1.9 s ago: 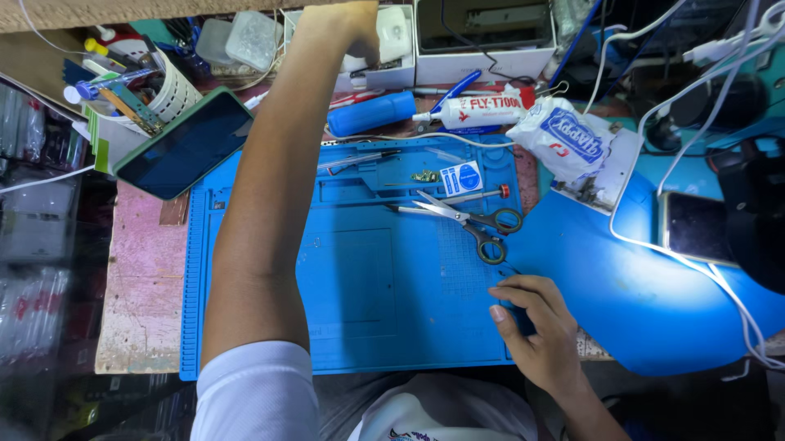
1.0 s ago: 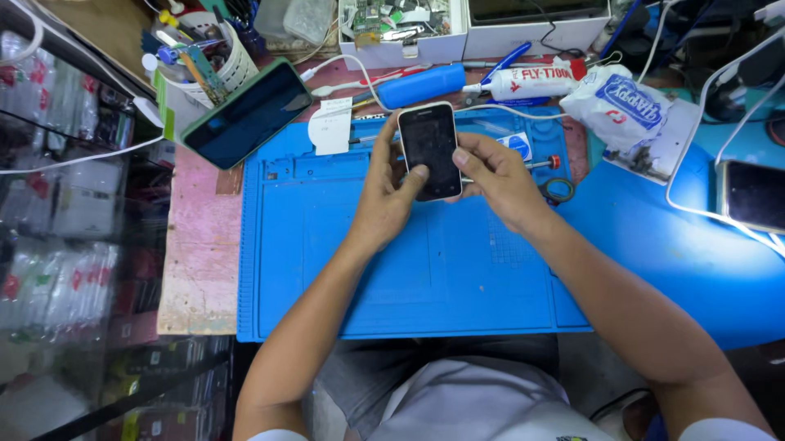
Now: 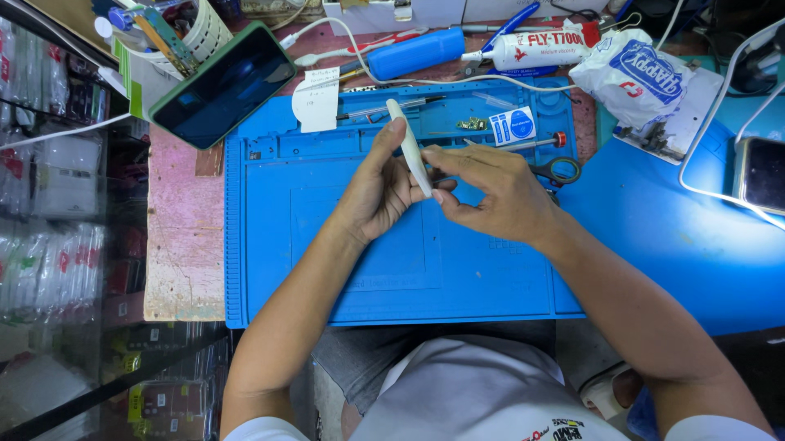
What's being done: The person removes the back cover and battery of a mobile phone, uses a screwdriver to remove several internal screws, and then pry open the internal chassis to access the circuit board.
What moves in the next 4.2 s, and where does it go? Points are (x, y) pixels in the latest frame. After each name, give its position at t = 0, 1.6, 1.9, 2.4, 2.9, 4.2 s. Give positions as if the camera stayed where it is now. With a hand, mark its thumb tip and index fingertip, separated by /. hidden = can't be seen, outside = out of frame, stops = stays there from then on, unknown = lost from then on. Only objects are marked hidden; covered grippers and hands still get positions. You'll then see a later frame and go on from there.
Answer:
small white mobile phone: (410, 149) (422, 157) (402, 147) (396, 149) (390, 151) (365, 117)
white phone back cover: (413, 149) (446, 135) (502, 91) (432, 269) hidden hidden
phone battery: hidden hidden (407, 146) (398, 145) (391, 144) hidden
left hand: (394, 120)/(423, 131) (425, 142)/(408, 112) (373, 116)/(426, 94) (320, 102)/(374, 85) (359, 111)/(417, 107) (328, 88)/(382, 67)
right hand: (439, 196)/(428, 151) (463, 155)/(462, 126) (536, 108)/(572, 79) (453, 280)/(446, 265) (435, 413)/(413, 384) (485, 13)/(504, 25)

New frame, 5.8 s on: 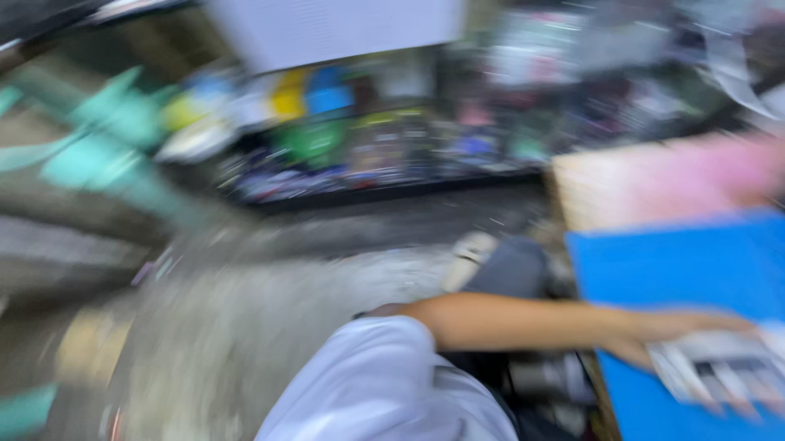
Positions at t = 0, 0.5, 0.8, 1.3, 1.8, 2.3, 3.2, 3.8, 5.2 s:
small white mobile phone: (721, 367) outside outside outside outside outside outside outside outside
left hand: (754, 313)/outside outside outside outside outside outside outside outside outside
right hand: (718, 188)/(732, 177) outside outside outside outside outside outside outside outside

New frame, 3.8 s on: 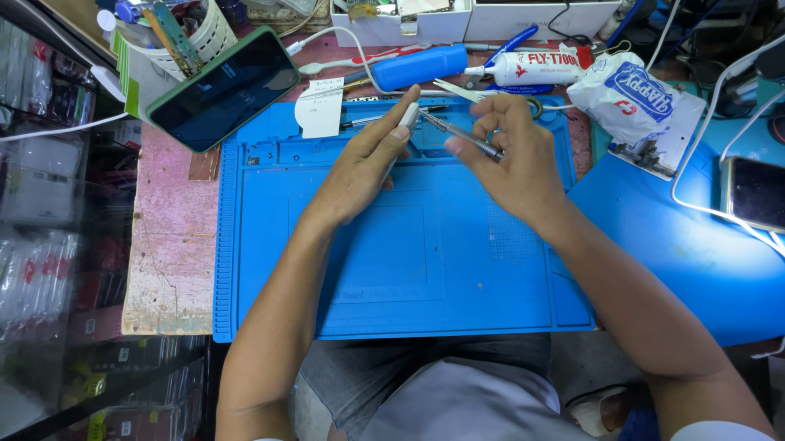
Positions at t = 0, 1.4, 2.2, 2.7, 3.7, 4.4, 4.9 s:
small white mobile phone: (407, 120) (410, 135) (413, 131) (412, 124) (408, 129) (371, 117) (388, 150)
silver precision screwdriver: (464, 136) (443, 145) (447, 146) (441, 134) (448, 135) (461, 138) (454, 145)
left hand: (406, 131)/(415, 90) (407, 145)/(420, 107) (414, 142)/(423, 100) (412, 140)/(418, 99) (405, 136)/(414, 99) (394, 130)/(357, 69) (405, 139)/(394, 94)
right hand: (457, 144)/(484, 118) (449, 158)/(441, 131) (445, 161)/(448, 133) (460, 139)/(449, 151) (454, 137)/(463, 134) (454, 144)/(466, 130) (456, 150)/(458, 136)

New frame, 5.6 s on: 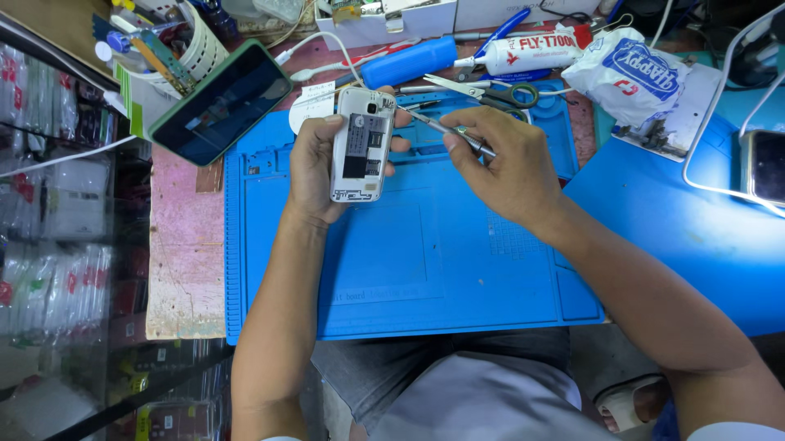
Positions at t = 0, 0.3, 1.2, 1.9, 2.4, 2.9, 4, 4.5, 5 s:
small white mobile phone: (362, 146) (364, 144) (373, 146) (386, 129) (389, 126) (412, 116) (406, 128) (396, 130) (392, 146)
silver precision screwdriver: (454, 135) (452, 133) (428, 129) (441, 140) (445, 140) (460, 136) (453, 150) (447, 143) (445, 141)
left hand: (337, 116)/(387, 89) (343, 120)/(388, 92) (368, 146)/(395, 102) (380, 133)/(398, 105) (383, 136)/(394, 107) (408, 136)/(413, 102) (403, 147)/(405, 112) (396, 148)/(398, 109) (390, 140)/(404, 111)
right hand: (448, 138)/(449, 117) (447, 138)/(448, 118) (443, 146)/(439, 120) (444, 135)/(444, 142) (442, 141)/(454, 137) (450, 137)/(454, 143) (442, 162)/(429, 157) (439, 148)/(448, 145) (454, 140)/(456, 151)

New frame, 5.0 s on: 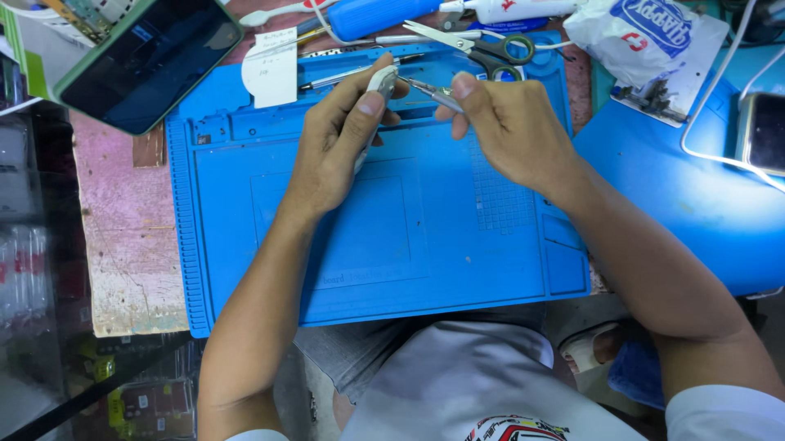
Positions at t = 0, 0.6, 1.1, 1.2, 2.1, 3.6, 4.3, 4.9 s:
small white mobile phone: (375, 104) (373, 116) (355, 116) (342, 108) (301, 75) (317, 201) (257, 199) (264, 172)
silver precision screwdriver: (438, 94) (434, 96) (444, 99) (441, 103) (594, 301) hidden outside (377, 87)
left hand: (374, 98)/(388, 56) (375, 94)/(390, 55) (351, 93)/(368, 50) (349, 92)/(350, 43) (327, 69)/(317, 43) (367, 187)/(367, 165) (293, 184)/(303, 171) (314, 189)/(319, 172)
right hand: (450, 94)/(450, 107) (442, 102)/(459, 92) (435, 109)/(452, 94) (432, 112)/(450, 96) (571, 218)/(556, 263) (605, 360)/(558, 316) outside (389, 115)/(396, 73)

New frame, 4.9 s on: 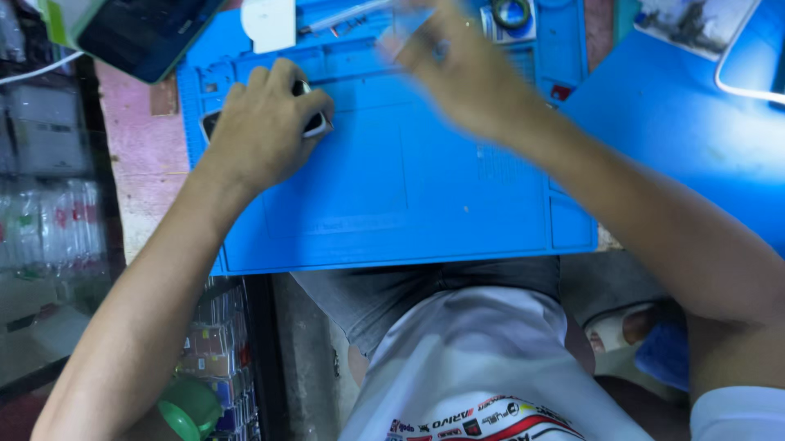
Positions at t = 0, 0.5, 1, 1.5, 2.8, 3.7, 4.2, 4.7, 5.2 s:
small white mobile phone: (266, 119) (278, 102) (275, 82) outside outside outside outside (340, 0) outside
silver precision screwdriver: (358, 12) outside outside outside outside outside (388, 0) (414, 24) (397, 3)
left hand: (318, 136)/(321, 118) (316, 109)/(323, 89) (334, 80)/(331, 61) outside (244, 19)/outside (316, 28)/outside (324, 26)/outside (334, 30)/outside (338, 31)/outside
right hand: (371, 42)/outside (413, 22)/outside (403, 17)/outside outside outside (397, 22)/outside (398, 14)/(414, 14) (408, 3)/(384, 42) (414, 17)/(389, 21)

